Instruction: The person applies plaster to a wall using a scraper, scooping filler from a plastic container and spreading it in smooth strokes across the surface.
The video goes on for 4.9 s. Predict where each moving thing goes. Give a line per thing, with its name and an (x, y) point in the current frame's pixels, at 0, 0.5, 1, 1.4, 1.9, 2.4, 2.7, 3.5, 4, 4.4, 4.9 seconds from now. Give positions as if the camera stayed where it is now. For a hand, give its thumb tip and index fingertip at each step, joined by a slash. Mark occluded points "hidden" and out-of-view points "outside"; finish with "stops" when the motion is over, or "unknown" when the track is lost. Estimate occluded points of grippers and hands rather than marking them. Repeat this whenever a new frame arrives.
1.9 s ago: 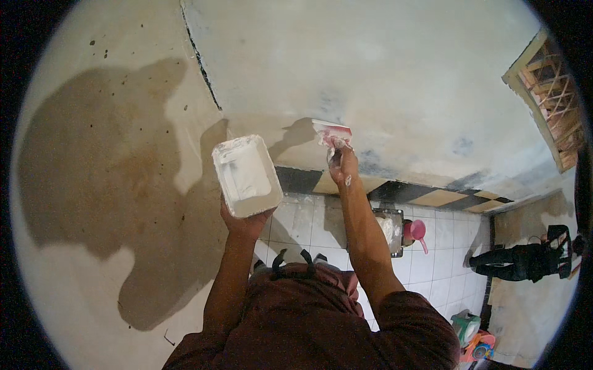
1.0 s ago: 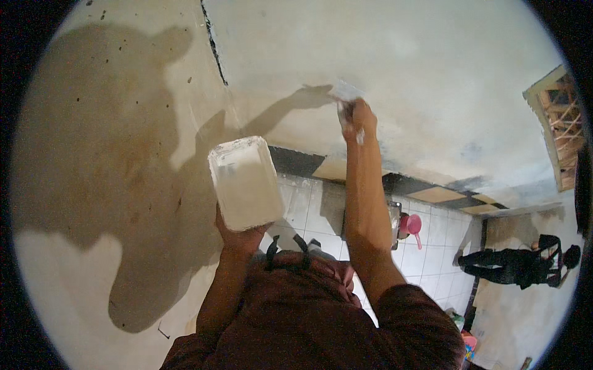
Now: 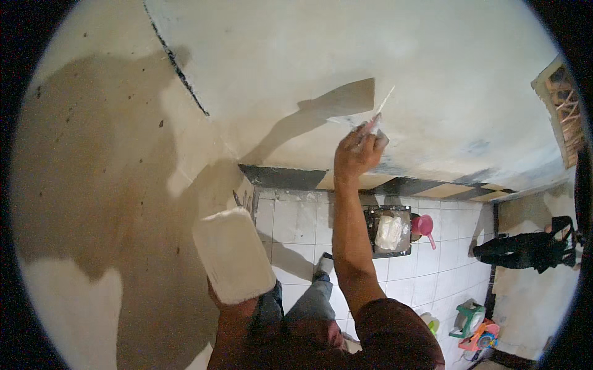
red plastic scraper: (378, 113) (329, 147) (378, 139) (355, 150) (255, 115) (342, 142) (346, 108) (341, 134) (369, 130) (331, 115) (354, 125)
right hand: (360, 126)/(372, 119) (313, 164)/(323, 159) (365, 143)/(367, 152) (354, 150)/(358, 149) (245, 140)/(249, 136) (339, 136)/(343, 135) (327, 113)/(329, 125) (322, 146)/(324, 144) (361, 134)/(364, 138) (314, 140)/(313, 132) (351, 142)/(349, 137)

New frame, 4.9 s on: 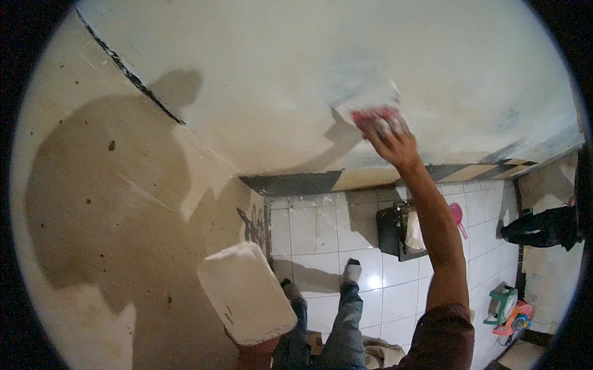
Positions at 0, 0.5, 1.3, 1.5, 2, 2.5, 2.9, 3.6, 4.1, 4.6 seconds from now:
white plastic container of filler: hidden hidden hidden hidden (238, 302) (253, 325) (236, 327) (276, 288) (304, 267) (276, 282)
red plastic scraper: (372, 109) (318, 99) (330, 149) (377, 144) (285, 203) (347, 161) (224, 141) (382, 225) (342, 257) (315, 173)
right hand: (371, 132)/(368, 126) (308, 134)/(303, 119) (316, 169)/(315, 169) (372, 141)/(374, 143) (282, 216)/(285, 205) (349, 163)/(352, 158) (226, 153)/(234, 143) (400, 245)/(400, 225) (371, 265)/(365, 245) (317, 188)/(326, 180)

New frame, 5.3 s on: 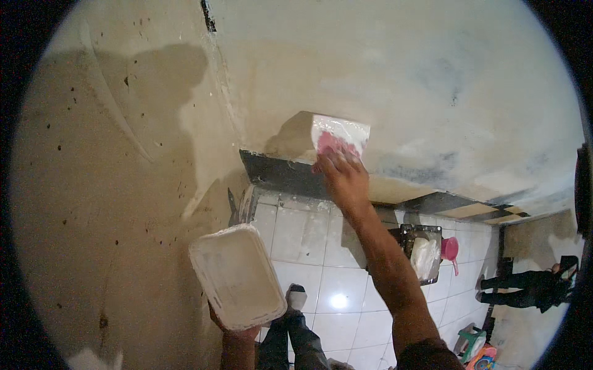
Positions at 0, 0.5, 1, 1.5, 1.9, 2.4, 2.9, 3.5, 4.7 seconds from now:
white plastic container of filler: (237, 277) (236, 279) (244, 288) (247, 294) (249, 299) (253, 303) (253, 288) (266, 235) (299, 217)
red plastic scraper: (339, 141) (256, 98) (329, 138) (381, 118) (277, 153) (300, 124) (311, 127) (303, 236) (330, 204)
left hand: (207, 295)/(225, 269) (208, 294)/(226, 267) (212, 310)/(230, 279) (217, 316)/(232, 287) (219, 311)/(239, 287) (233, 313)/(253, 287) (224, 308)/(239, 281) (239, 249)/(257, 226) (276, 223)/(294, 208)
right hand: (327, 161)/(327, 147) (240, 130)/(242, 118) (312, 161)/(311, 142) (352, 113)/(363, 111) (261, 178)/(257, 165) (282, 142)/(281, 123) (294, 149)/(286, 129) (327, 227)/(330, 213) (342, 212)/(345, 204)

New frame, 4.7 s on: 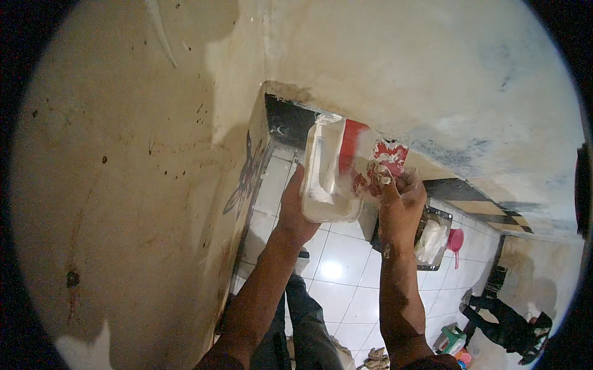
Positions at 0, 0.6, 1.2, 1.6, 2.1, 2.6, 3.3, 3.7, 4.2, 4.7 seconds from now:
white plastic container of filler: (332, 169) (341, 169) (329, 171) (327, 170) (279, 181) (267, 207) (267, 212) (268, 213) stops
red plastic scraper: (369, 159) (353, 176) (377, 165) (372, 161) (342, 130) (311, 94) (320, 109) (331, 64) (322, 102) (336, 102)
left hand: (305, 172)/(326, 159) (307, 169)/(333, 162) (302, 175)/(319, 162) (295, 181)/(314, 162) (243, 192)/(264, 168) (237, 219)/(253, 199) (236, 229)/(254, 206) unknown
right hand: (383, 170)/(385, 163) (374, 176)/(370, 172) (385, 192)/(391, 182) (382, 186)/(386, 175) (356, 146)/(350, 141) (333, 108)/(330, 102) (334, 117)/(327, 114) (345, 73)/(338, 71) (337, 99)/(331, 93) (339, 126)/(337, 114)

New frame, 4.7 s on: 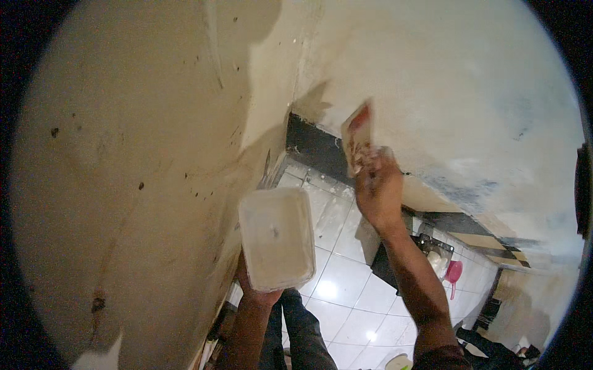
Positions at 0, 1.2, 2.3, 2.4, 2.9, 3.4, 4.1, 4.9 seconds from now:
white plastic container of filler: (277, 239) (294, 248) (340, 237) (348, 241) (355, 244) (338, 223) (333, 222) (290, 221)
red plastic scraper: (359, 139) (412, 161) (364, 248) (367, 251) (361, 243) (378, 225) (376, 215) (401, 91)
left hand: (244, 250)/(264, 230) (251, 261)/(269, 244) (337, 255)/(336, 233) (341, 260)/(341, 235) (333, 242)/(346, 234) (334, 237)/(332, 216) (327, 241)/(320, 218) (253, 227)/(279, 208)
right hand: (359, 164)/(359, 150) (386, 177)/(379, 162) (378, 252)/(374, 246) (380, 252)/(375, 245) (373, 246)/(367, 242) (396, 240)/(390, 236) (390, 234)/(388, 224) (382, 125)/(390, 118)

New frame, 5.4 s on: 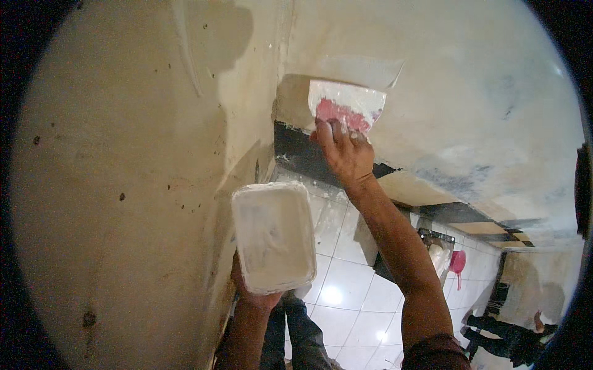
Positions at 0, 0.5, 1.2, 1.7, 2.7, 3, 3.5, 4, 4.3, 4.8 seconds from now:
white plastic container of filler: (273, 237) (275, 243) (277, 246) (272, 242) (268, 254) (273, 255) (274, 258) (281, 262) (273, 263) (277, 274)
red plastic scraper: (345, 107) (363, 135) (386, 159) (409, 64) (430, 34) (373, 127) (373, 135) (394, 153) (329, 137) (400, 158)
left hand: (240, 251)/(261, 230) (240, 257)/(260, 236) (239, 257)/(263, 235) (234, 259)/(258, 235) (235, 269)/(257, 245) (237, 271)/(259, 248) (241, 272)/(263, 251) (245, 273)/(267, 256) (240, 277)/(260, 257) (246, 283)/(265, 266)
right hand: (324, 131)/(325, 120) (348, 148)/(347, 133) (384, 158)/(383, 154) (403, 59)/(409, 63) (405, 66)/(406, 43) (347, 142)/(356, 125) (358, 146)/(359, 138) (380, 165)/(378, 151) (320, 162)/(314, 147) (391, 174)/(385, 158)

